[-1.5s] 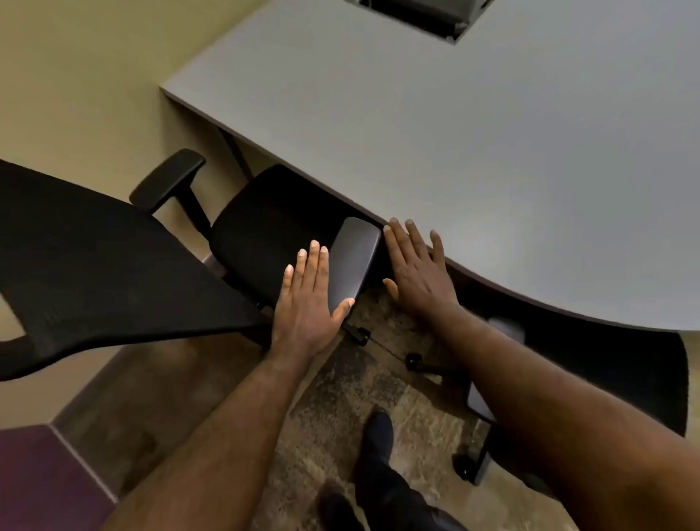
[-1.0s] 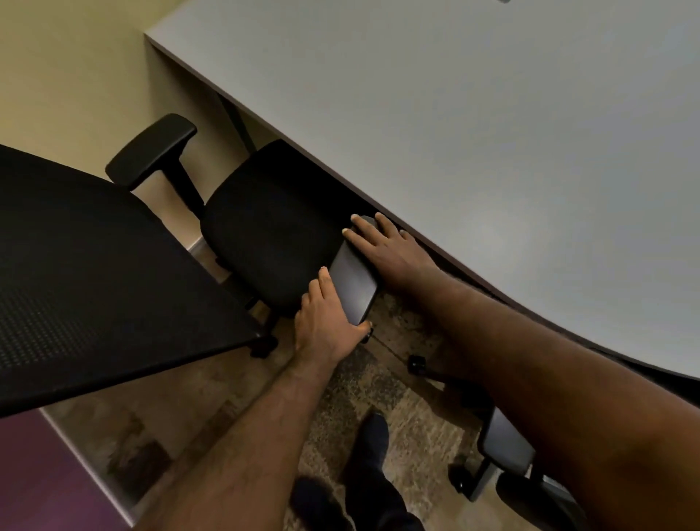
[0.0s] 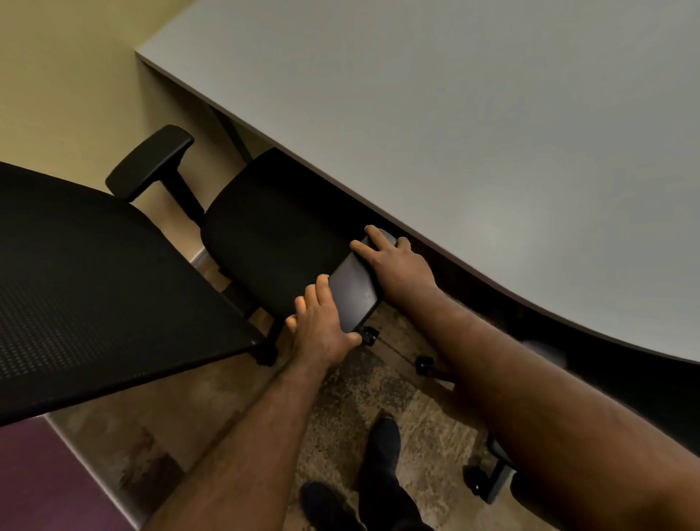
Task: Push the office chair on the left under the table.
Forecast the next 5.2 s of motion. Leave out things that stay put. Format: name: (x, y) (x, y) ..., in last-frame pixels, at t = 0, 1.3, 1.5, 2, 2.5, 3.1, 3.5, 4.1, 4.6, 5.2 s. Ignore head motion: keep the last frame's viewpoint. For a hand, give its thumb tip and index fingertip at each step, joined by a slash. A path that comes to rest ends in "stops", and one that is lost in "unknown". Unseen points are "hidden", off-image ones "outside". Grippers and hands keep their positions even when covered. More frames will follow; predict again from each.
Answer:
black mesh office chair: (219, 276) (223, 274) (227, 274) (227, 279) (216, 285) (181, 300) (181, 300) (174, 292) (178, 272) (191, 274)
left hand: (359, 335)/(324, 272) (370, 316)/(354, 265) (363, 329)/(350, 279) (360, 334)/(347, 281) (351, 335)/(330, 271) (68, 210)/(37, 93) outside outside outside outside
right hand: (377, 274)/(355, 234) (366, 278)/(359, 281) (359, 290)/(351, 296) (357, 295)/(362, 294) (364, 293)/(394, 269) (116, 217)/(177, 152) outside outside outside outside

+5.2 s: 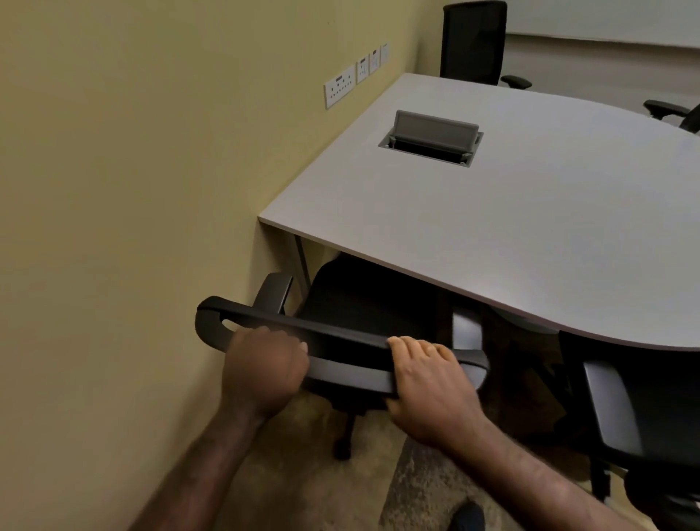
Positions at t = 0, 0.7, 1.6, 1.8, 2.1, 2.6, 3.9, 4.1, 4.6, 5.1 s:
black mesh office chair: (355, 350) (392, 344) (373, 350) (373, 350) (373, 350) (365, 339) (349, 347) (349, 349) (351, 350) (344, 335)
left hand: (297, 339)/(289, 360) (400, 358)/(392, 380) (244, 298)/(235, 279) (238, 305)/(229, 288) (247, 334)/(237, 325) (265, 339)/(262, 344) (271, 326)/(277, 334) (272, 332)/(277, 333) (270, 332)/(270, 338) (263, 313)/(244, 301)
right hand: (377, 385)/(386, 337) (475, 365)/(468, 333) (309, 269)/(312, 226) (263, 274)/(277, 223) (256, 311)/(276, 270) (264, 353)/(291, 320) (249, 359)/(287, 323) (249, 362)/(288, 325) (251, 363)/(290, 327) (283, 311)/(299, 278)

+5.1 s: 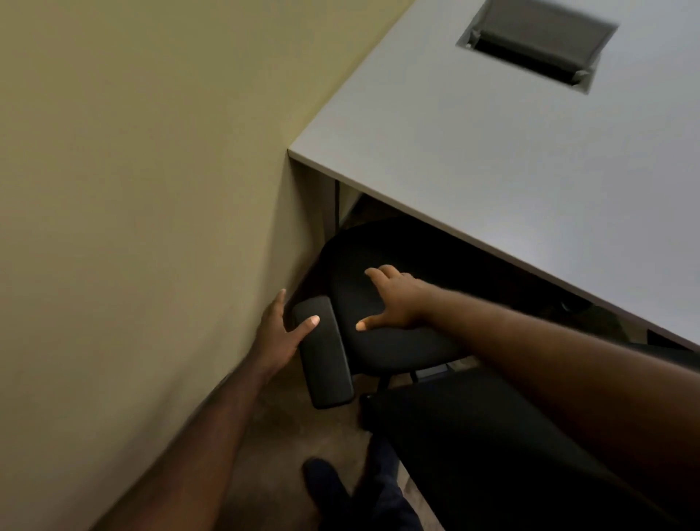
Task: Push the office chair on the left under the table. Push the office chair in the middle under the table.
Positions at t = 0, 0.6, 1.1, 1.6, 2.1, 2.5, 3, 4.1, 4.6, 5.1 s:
black mesh office chair: (448, 372) (504, 403) (487, 409) (445, 392) (421, 377) (421, 377) (406, 357) (407, 352) (411, 348) (417, 352)
left hand: (316, 318)/(282, 289) (577, 494)/(536, 419) outside/(543, 440) (526, 467)/(453, 397) (544, 397)/(512, 303) (606, 378)/(619, 305) (573, 375)/(583, 328) (552, 405)/(575, 338) stops
right hand: (354, 326)/(368, 266) (560, 403)/(604, 399) (578, 424)/(587, 427) (592, 469)/(605, 510) (591, 403)/(588, 355) (625, 406)/(658, 376) (578, 364)/(589, 362) (565, 355)/(552, 359) (562, 357)/(552, 361) (560, 359)/(551, 365)

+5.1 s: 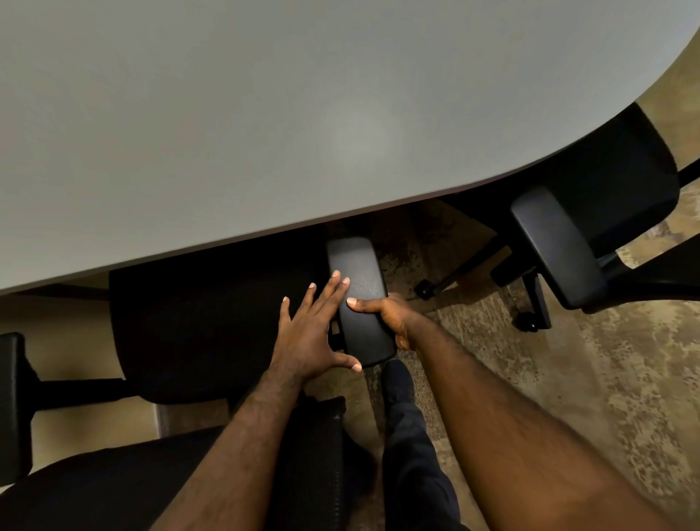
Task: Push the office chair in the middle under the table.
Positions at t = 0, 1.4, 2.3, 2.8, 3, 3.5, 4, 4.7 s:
black mesh office chair: (213, 416) (149, 501) outside outside outside (213, 499) (214, 405) (195, 308)
left hand: (362, 371)/(345, 277) (310, 384)/(291, 262) unknown
right hand: (347, 304)/(353, 306) (307, 312)/(359, 210) unknown

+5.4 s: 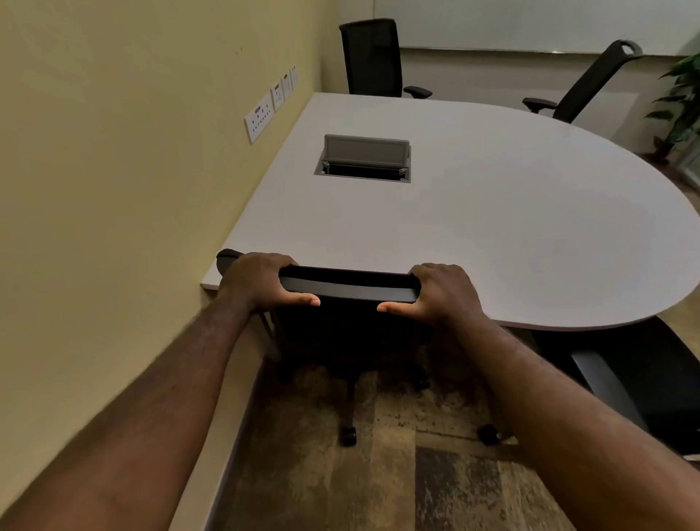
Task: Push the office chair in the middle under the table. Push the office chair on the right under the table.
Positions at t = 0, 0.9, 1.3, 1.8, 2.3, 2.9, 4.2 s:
black mesh office chair: (348, 328) (322, 317) stops
black mesh office chair: (640, 389) (640, 389) (640, 389) (640, 389) (640, 389) (690, 414) (694, 393)
left hand: (319, 296)/(299, 269) (392, 362)/(394, 321) (523, 451)/(524, 417) (687, 482)/(692, 444) outside outside outside
right hand: (380, 303)/(417, 290) (471, 382)/(514, 329) (633, 472)/(675, 427) outside outside outside outside

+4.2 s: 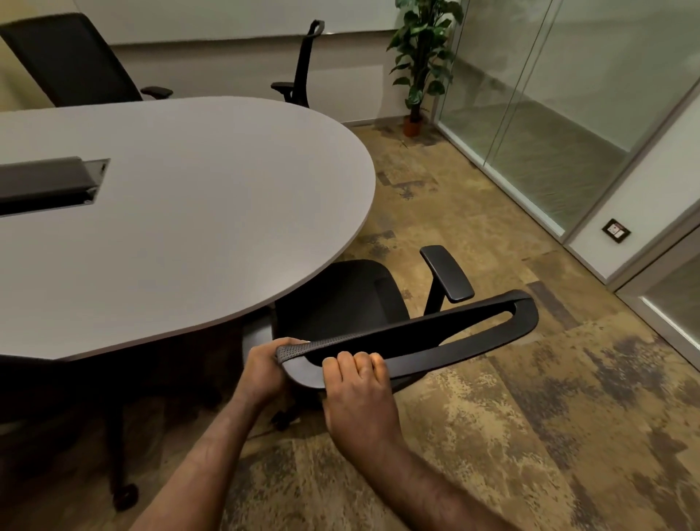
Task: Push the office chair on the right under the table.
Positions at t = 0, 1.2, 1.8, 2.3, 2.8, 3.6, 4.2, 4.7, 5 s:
black mesh office chair: (361, 328) (371, 334) (371, 334) (372, 324) (364, 340) (362, 342) (349, 350) stops
left hand: (306, 366)/(311, 347) (460, 237)/(440, 204) (461, 279)/(438, 249) (463, 282)/(435, 252) (451, 309)/(431, 273) (445, 317)/(431, 280) (456, 278)/(437, 249) (462, 243)/(431, 213) (431, 284)/(396, 261)
right hand: (330, 402)/(331, 380) (509, 246)/(515, 233) (458, 253)/(462, 241) (434, 254)/(430, 268) (430, 277)/(429, 284) (431, 284)/(433, 289) (449, 255)/(443, 239) (454, 234)/(445, 211) (453, 270)/(438, 247)

